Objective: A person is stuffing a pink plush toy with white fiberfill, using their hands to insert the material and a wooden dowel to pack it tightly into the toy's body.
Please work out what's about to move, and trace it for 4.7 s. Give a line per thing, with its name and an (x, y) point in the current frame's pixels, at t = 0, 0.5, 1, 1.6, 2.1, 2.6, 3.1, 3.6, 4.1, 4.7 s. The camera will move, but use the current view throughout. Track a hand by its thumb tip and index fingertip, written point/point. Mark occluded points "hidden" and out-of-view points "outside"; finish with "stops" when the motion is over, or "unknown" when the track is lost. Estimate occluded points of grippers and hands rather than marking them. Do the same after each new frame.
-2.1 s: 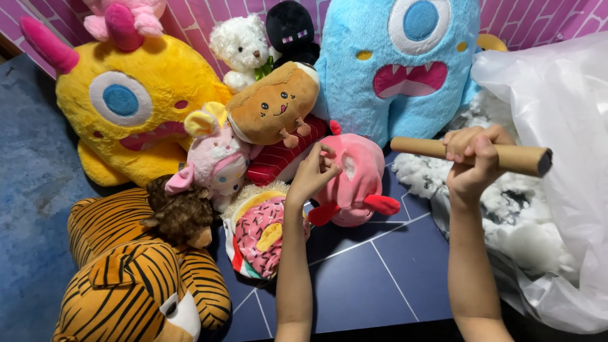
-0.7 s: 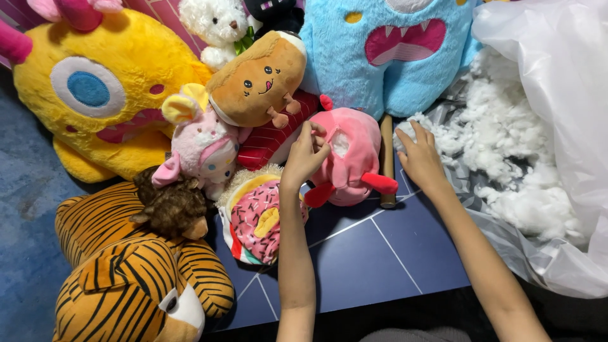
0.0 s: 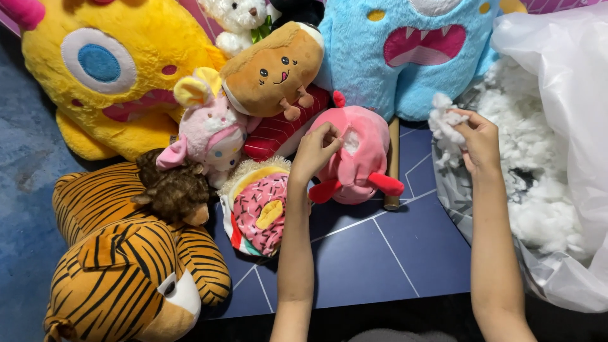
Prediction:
clump of white fiberfill: (446, 124) (392, 106) (345, 134) (351, 144) (357, 139) (360, 142) (359, 142) (355, 141) (355, 141) (354, 150)
left hand: (339, 141)/(338, 142) (338, 138)/(336, 135) (336, 138)/(331, 124) (348, 147)/(341, 136) (340, 145)/(326, 131) (340, 145)/(348, 128) (339, 148)/(350, 139) (341, 149)/(344, 129) (346, 147)/(349, 120) (339, 142)/(330, 129)
right hand: (450, 124)/(451, 112) (402, 113)/(411, 99) (361, 145)/(349, 140) (358, 146)/(349, 139) (370, 139)/(364, 118) (367, 137)/(362, 121) (352, 146)/(352, 133) (346, 139)/(356, 121) (352, 132)/(354, 129) (350, 146)/(349, 144)

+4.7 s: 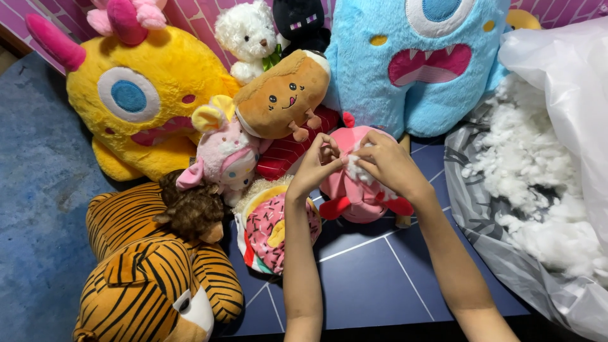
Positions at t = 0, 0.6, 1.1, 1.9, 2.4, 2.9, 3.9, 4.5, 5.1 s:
left hand: (346, 160)/(337, 148) (346, 166)/(340, 145) (347, 164)/(343, 156) (345, 162)/(344, 152) (345, 163)/(340, 152) (351, 166)/(347, 157) (343, 162)/(337, 158) stops
right hand: (357, 163)/(356, 161) (385, 138)/(377, 114) (361, 160)/(358, 158) (358, 161)/(354, 155) (355, 154)/(355, 141) (358, 151)/(363, 140) (355, 155)/(355, 151) (345, 161)/(342, 154) (416, 173)/(403, 167)

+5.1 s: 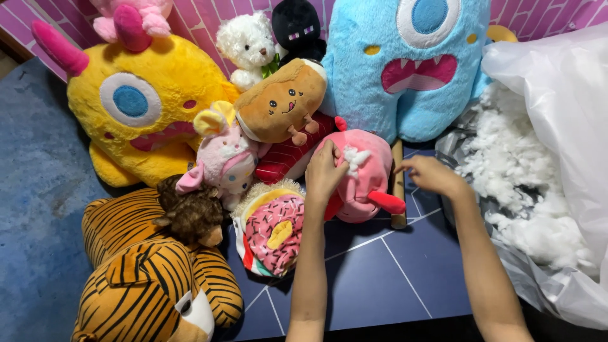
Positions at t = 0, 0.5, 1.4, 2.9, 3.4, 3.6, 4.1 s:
brown cardboard tube: (398, 182) (431, 166) (401, 155) (403, 137) (366, 155) (374, 147) (401, 156)
left hand: (343, 164)/(337, 158) (343, 163)/(335, 158) (342, 161)/(337, 161) (340, 161)/(335, 160) (338, 152)/(335, 154) (345, 158)/(342, 157) (344, 156)/(338, 156)
right hand: (410, 176)/(398, 171) (419, 173)/(424, 170) (397, 154)/(400, 172) (414, 127)/(416, 147) (358, 152)/(363, 171) (368, 138)/(371, 157) (417, 149)/(420, 172)

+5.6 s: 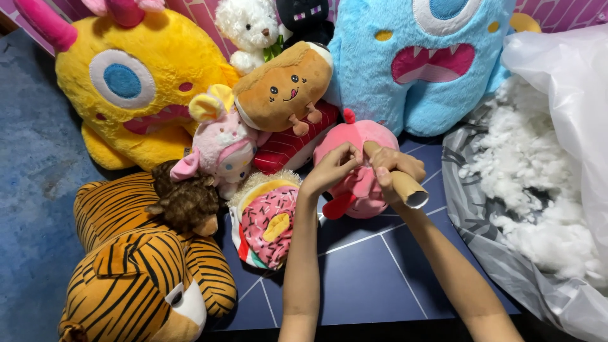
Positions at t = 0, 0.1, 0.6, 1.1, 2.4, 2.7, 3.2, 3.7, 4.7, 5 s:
pink plush toy with red limbs: (357, 169) (358, 168) (356, 167) (357, 167) (360, 170) (364, 169) (367, 169) (367, 170) (371, 176) (370, 179)
brown cardboard tube: (392, 173) (402, 172) (391, 170) (399, 161) (472, 154) (433, 164) (426, 184) stops
left hand: (362, 160)/(362, 161) (363, 155)/(363, 155) (356, 157)/(357, 158) (354, 149)/(357, 150) (354, 151)/(351, 154) (347, 139)/(351, 130) (349, 150)/(370, 138) (355, 149)/(368, 133) (360, 141)/(354, 140) (360, 145)/(352, 145)
right hand: (380, 162)/(379, 178) (393, 163)/(391, 179) (380, 162)/(379, 177) (392, 153)/(390, 170) (479, 142)/(474, 154) (419, 150)/(422, 159) (433, 198)/(414, 183) (366, 179)/(381, 166) (379, 123)/(376, 117) (374, 134)/(368, 129)

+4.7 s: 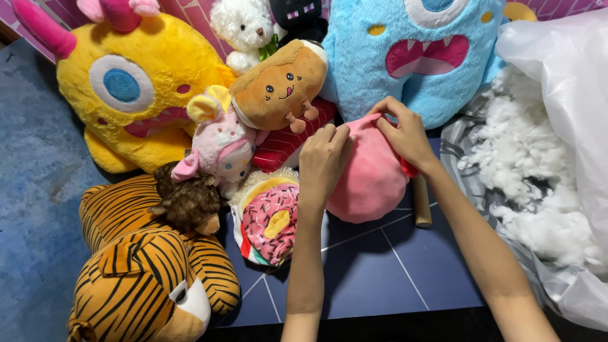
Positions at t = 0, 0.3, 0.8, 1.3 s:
pink plush toy with red limbs: (366, 171) (365, 175) (368, 184) (363, 184)
left hand: (353, 137)/(347, 136) (354, 141)/(346, 141) (362, 146)/(353, 152) (357, 148)/(345, 152)
right hand: (373, 119)/(369, 113) (369, 129)/(363, 125) (371, 150)/(383, 152) (372, 145)/(371, 137)

